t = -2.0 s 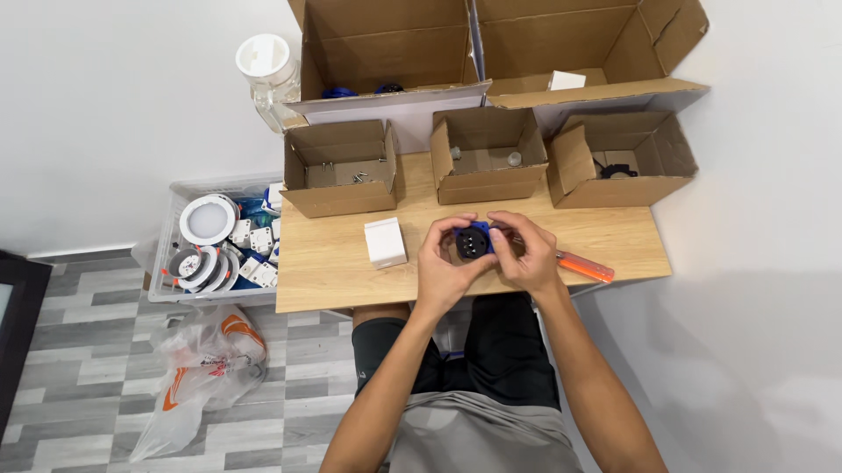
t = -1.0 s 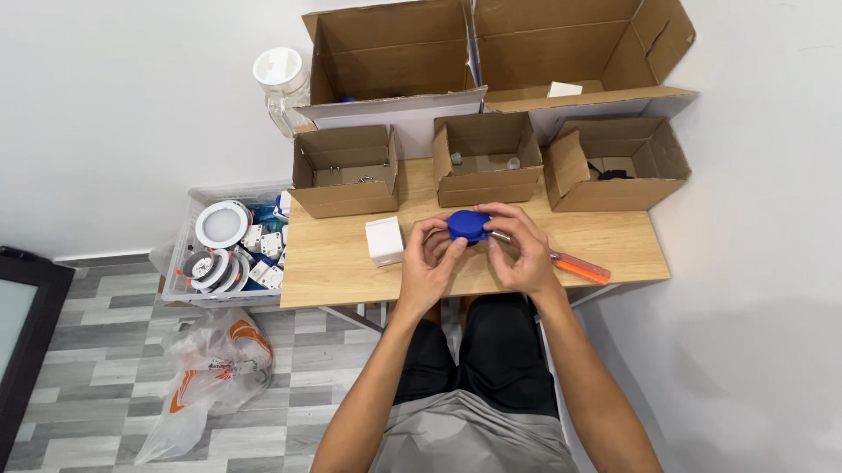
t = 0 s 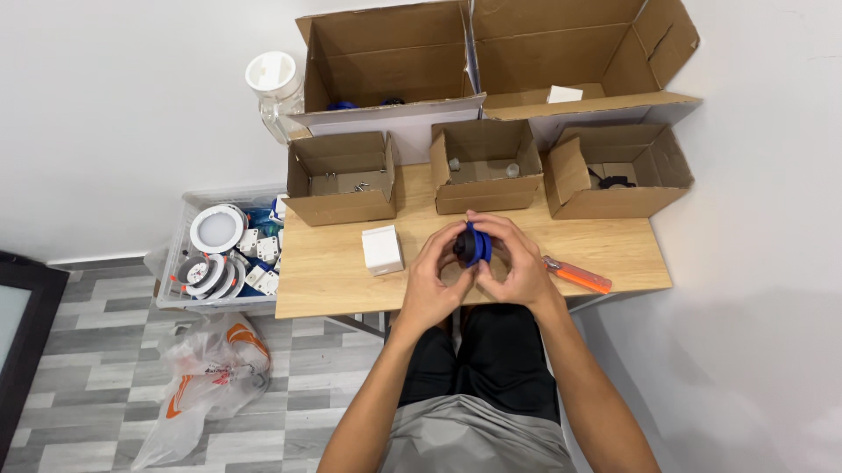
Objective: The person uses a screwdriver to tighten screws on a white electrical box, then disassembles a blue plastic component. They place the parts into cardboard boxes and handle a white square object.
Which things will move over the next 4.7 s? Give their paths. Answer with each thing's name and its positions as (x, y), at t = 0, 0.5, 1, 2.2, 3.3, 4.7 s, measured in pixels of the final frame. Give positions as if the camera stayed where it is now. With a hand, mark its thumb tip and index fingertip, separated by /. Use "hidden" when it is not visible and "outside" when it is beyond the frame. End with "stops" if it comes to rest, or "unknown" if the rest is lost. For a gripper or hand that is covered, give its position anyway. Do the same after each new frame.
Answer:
blue and black round socket insert: (472, 246) (465, 242) (461, 241) (462, 242) (439, 175) hidden
white square socket housing: (382, 250) (382, 250) (382, 250) (382, 250) (382, 250) (441, 261)
left hand: (476, 267)/(463, 225) (471, 265)/(453, 236) (466, 264)/(449, 234) (447, 253)/(453, 227) (460, 202)/(433, 160) (443, 289)/(436, 231)
right hand: (473, 261)/(469, 225) (478, 258)/(467, 225) (470, 258)/(464, 230) (463, 258)/(466, 231) (476, 270)/(488, 237) (469, 261)/(468, 241)

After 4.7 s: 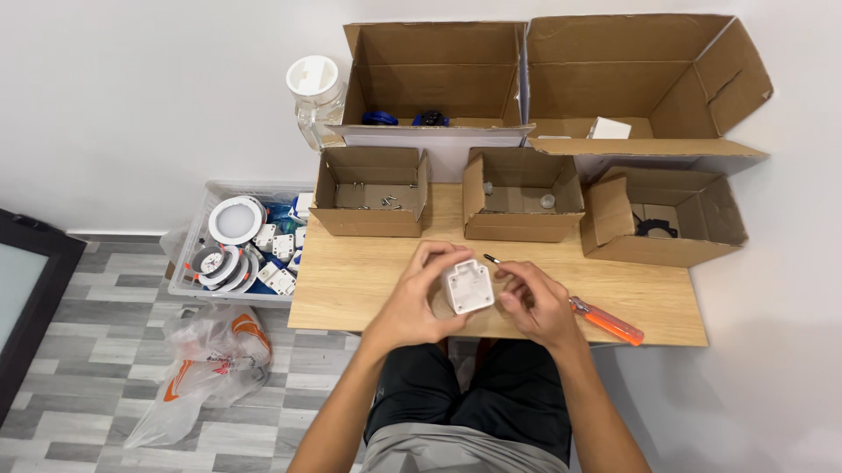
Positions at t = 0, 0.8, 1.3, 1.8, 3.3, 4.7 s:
white square socket housing: (468, 286) (486, 269) (490, 270) (496, 271) (494, 270) (484, 275)
left hand: (470, 318)/(469, 256) (492, 302)/(478, 236) (494, 304)/(475, 239) (492, 301)/(481, 237) stops
right hand: (499, 290)/(498, 268) (490, 296)/(506, 250) (500, 295)/(509, 247) (502, 292)/(513, 249) (494, 297)/(519, 241) (493, 307)/(509, 250)

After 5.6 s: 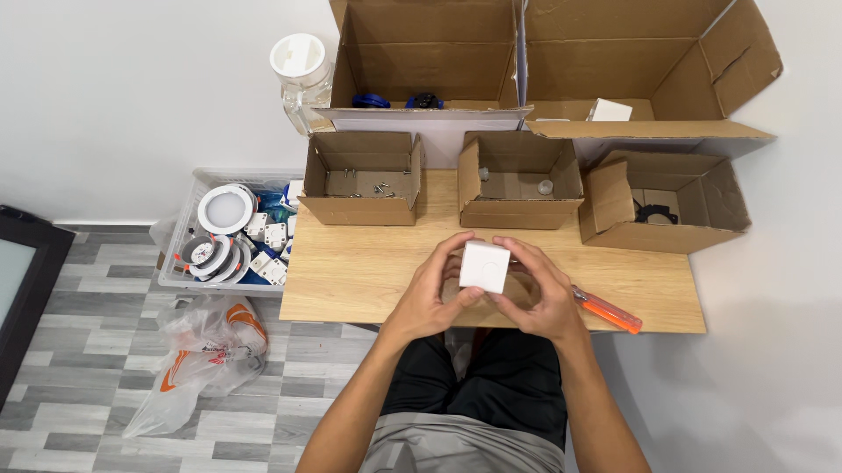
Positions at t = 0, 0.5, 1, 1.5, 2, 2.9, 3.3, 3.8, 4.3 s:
left hand: (484, 292)/(472, 234) (488, 296)/(476, 244) (487, 300)/(469, 233) (486, 289)/(475, 234) (488, 290)/(484, 245) (467, 280)/(474, 244) (480, 284)/(470, 279) (494, 297)/(473, 230) (480, 296)/(471, 251)
right hand: (488, 292)/(505, 239) (504, 285)/(504, 234) (492, 298)/(509, 237) (484, 287)/(507, 253) (485, 292)/(500, 241) (512, 283)/(516, 232) (495, 280)/(508, 233) (481, 286)/(496, 247) (492, 292)/(505, 238)

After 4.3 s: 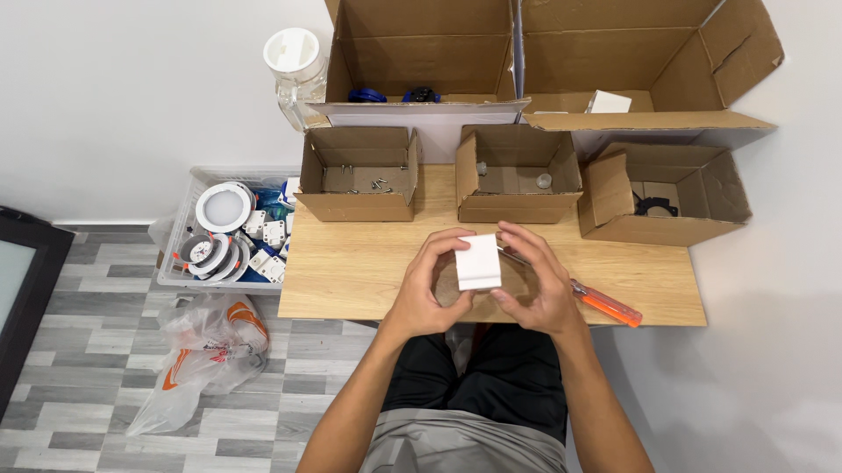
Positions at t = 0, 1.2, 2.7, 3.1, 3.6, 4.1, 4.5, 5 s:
white square socket housing: (478, 261) (481, 262) (567, 155) (561, 91) (527, 90) stops
left hand: (479, 292)/(469, 247) (484, 287)/(468, 252) (475, 283)/(469, 264) (476, 289)/(478, 273) (469, 315)/(479, 315) (357, 363)/(352, 364) (275, 218)/(270, 225) (308, 187)/(289, 169)
right hand: (490, 289)/(503, 234) (490, 291)/(501, 230) (570, 204)/(574, 140) (569, 117)/(546, 64) (515, 198)/(515, 176) (466, 313)/(461, 304) (467, 306)/(461, 301) (469, 304)/(460, 298)

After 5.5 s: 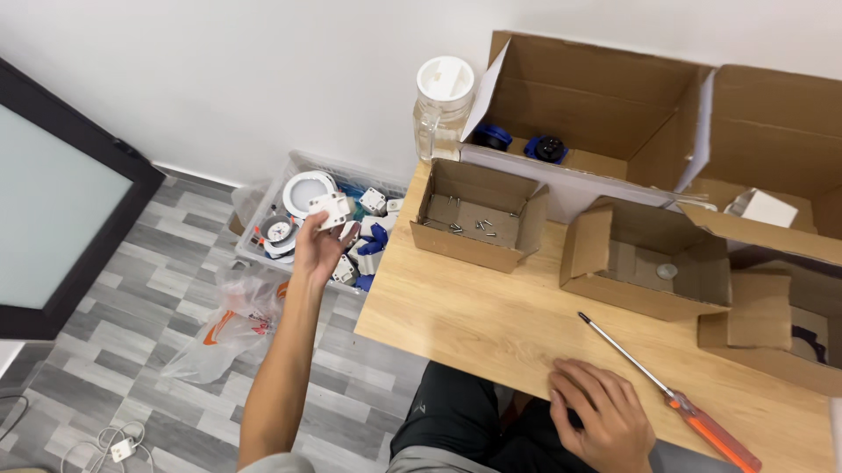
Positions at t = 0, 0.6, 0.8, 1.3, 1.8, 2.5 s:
white socket box with blue cap: (331, 210) (486, 320) (552, 346) (545, 340) stops
left hand: (327, 214)/(327, 207) (498, 354)/(486, 275) (548, 367)/(546, 298) (557, 372)/(552, 304) stops
right hand: (554, 382)/(551, 377) (576, 396)/(570, 381) (572, 370)/(578, 350) (554, 347)/(552, 342) (555, 357)/(550, 348) (558, 357)/(552, 344)

